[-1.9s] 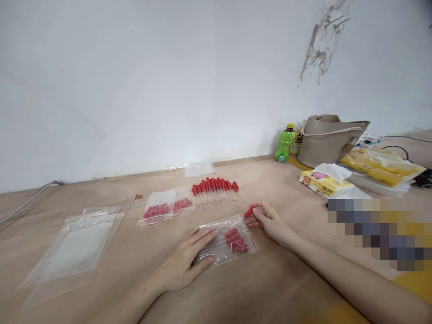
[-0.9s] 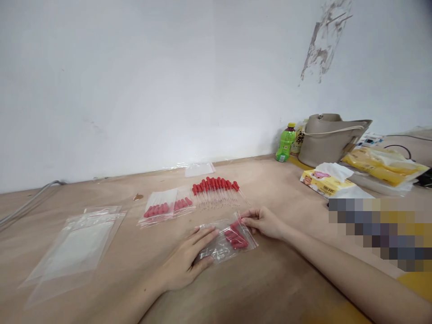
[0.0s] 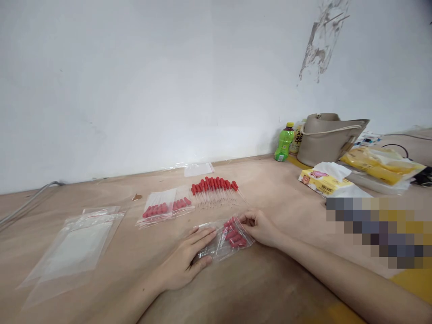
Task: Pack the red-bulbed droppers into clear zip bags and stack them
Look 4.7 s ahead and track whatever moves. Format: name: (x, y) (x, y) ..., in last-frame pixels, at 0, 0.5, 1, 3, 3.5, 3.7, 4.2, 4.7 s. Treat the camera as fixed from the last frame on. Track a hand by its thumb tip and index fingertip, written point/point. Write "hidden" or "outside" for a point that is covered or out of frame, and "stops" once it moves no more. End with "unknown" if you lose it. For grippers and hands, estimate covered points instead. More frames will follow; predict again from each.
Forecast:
clear zip bag: (226, 238) (226, 239) (225, 239) (131, 216) stops
clear zip bag: hidden hidden hidden (77, 243) (176, 240) (211, 243) (215, 250) (216, 249)
red-bulbed dropper: hidden hidden hidden (238, 192) (238, 192) (238, 192) (240, 190) (247, 210)
left hand: (210, 258)/(220, 233) (210, 258)/(219, 234) (210, 258)/(220, 234) (96, 239)/(90, 248) (175, 247)/(186, 226) (219, 258)/(227, 231) (209, 269)/(221, 249) (206, 265)/(216, 247)
right hand: (240, 225)/(235, 226) (240, 226)/(236, 227) (238, 229)/(242, 232) (237, 224)/(238, 225) (245, 198)/(244, 196) (240, 189)/(242, 187) (234, 189)/(240, 189) (245, 203)/(245, 188)

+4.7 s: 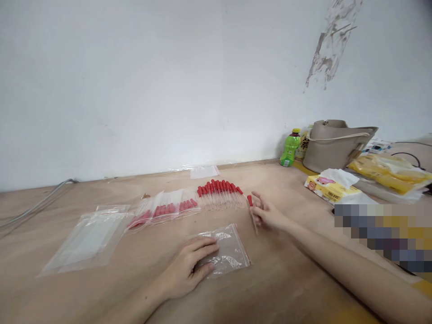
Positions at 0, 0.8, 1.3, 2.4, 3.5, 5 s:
clear zip bag: (221, 250) (221, 248) (221, 248) (220, 246) (219, 247) (223, 237)
red-bulbed dropper: (252, 213) (252, 219) (252, 222) (238, 239) (227, 248) (230, 240)
left hand: (212, 265)/(221, 248) (213, 262)/(222, 237) (213, 262)/(221, 237) (213, 263)/(220, 237) (216, 265)/(223, 240) (205, 250)/(208, 247)
right hand: (250, 206)/(251, 192) (250, 216)/(255, 202) (251, 216)/(254, 203) (242, 244)/(251, 236) (238, 242)/(235, 246) (243, 230)/(248, 232)

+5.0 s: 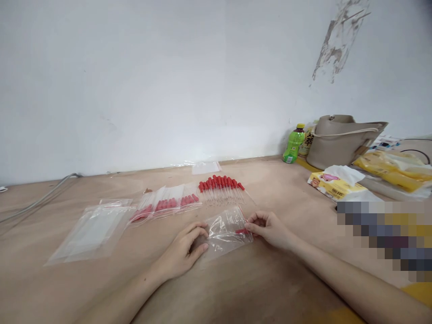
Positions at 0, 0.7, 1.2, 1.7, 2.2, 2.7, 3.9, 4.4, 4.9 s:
red-bulbed dropper: (245, 193) (245, 193) (246, 192) (258, 208) (251, 215) (232, 233) (227, 240) stops
red-bulbed dropper: hidden hidden hidden hidden hidden hidden (241, 189) (255, 209) (257, 209)
left hand: (206, 244)/(209, 241) (208, 245)/(204, 251) (210, 252)/(220, 240) (211, 251)/(220, 240) (211, 252)/(219, 234) (212, 252)/(219, 232) unknown
right hand: (245, 225)/(249, 227) (249, 215)/(251, 214) (246, 193)/(246, 183) (258, 202)/(265, 193) (257, 208)/(260, 207) (246, 228)/(242, 229) (239, 187)/(239, 184) (256, 204)/(261, 195) (260, 204)/(264, 196)

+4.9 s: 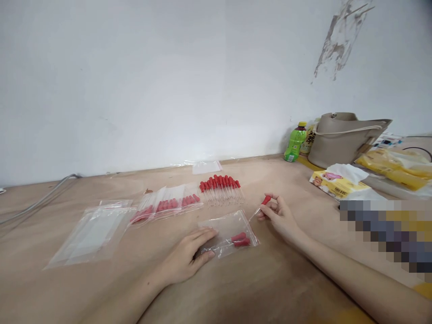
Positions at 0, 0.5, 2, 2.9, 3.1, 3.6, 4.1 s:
red-bulbed dropper: (259, 209) (240, 230) (227, 235) hidden hidden hidden hidden
red-bulbed dropper: hidden hidden (259, 205) (232, 229) (225, 231) stops
right hand: (262, 204)/(266, 196) (254, 228)/(248, 226) (258, 200)/(266, 191) (246, 221)/(240, 221) (243, 218)/(242, 221) (243, 194)/(244, 194) (230, 185)/(235, 188)

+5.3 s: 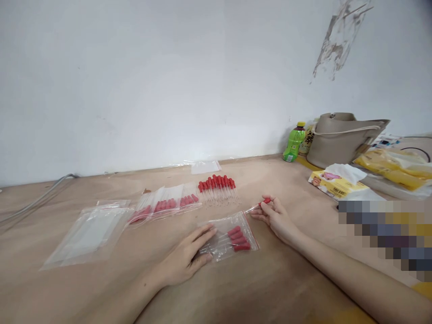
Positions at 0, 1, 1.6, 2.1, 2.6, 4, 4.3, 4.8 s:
clear zip bag: (228, 237) (227, 236) (228, 236) (259, 185) (251, 186) stops
clear zip bag: hidden hidden hidden hidden hidden (176, 224) (215, 236) (217, 237)
red-bulbed dropper: (257, 206) (227, 229) (223, 229) hidden hidden hidden hidden hidden
red-bulbed dropper: hidden hidden hidden hidden (236, 190) (238, 182) (250, 200) (248, 209)
left hand: (208, 254)/(218, 231) (210, 254)/(220, 231) (210, 255)/(221, 235) (209, 252)/(216, 228) (209, 249)/(215, 229) (169, 239)/(179, 220) (211, 259)/(219, 234) unknown
right hand: (261, 203)/(263, 199) (240, 217)/(240, 219) (239, 223)/(242, 226) (272, 186)/(269, 184) (257, 189)/(261, 188) (237, 181)/(239, 188) (249, 202)/(252, 185) (247, 207)/(256, 193)

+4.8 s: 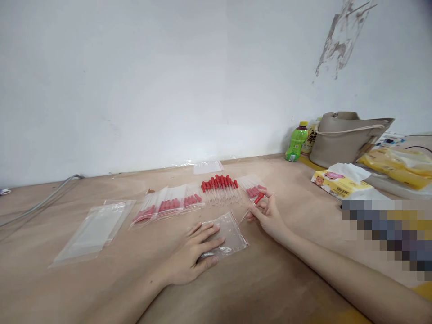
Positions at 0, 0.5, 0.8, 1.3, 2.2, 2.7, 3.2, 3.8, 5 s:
clear zip bag: (221, 235) (223, 236) (226, 237) (229, 239) (227, 241) (231, 239) stops
red-bulbed dropper: (251, 208) (238, 222) (238, 234) (232, 242) (230, 242) (234, 241) stops
red-bulbed dropper: hidden hidden hidden hidden (238, 190) (238, 190) (247, 183) (260, 213) (244, 233)
right hand: (250, 207)/(258, 192) (248, 219)/(251, 214) (248, 236)/(251, 232) (244, 243)/(245, 238) (246, 235)/(248, 237) (240, 185)/(242, 182) (245, 182)/(245, 176) (260, 211)/(265, 200) (253, 230)/(254, 229)

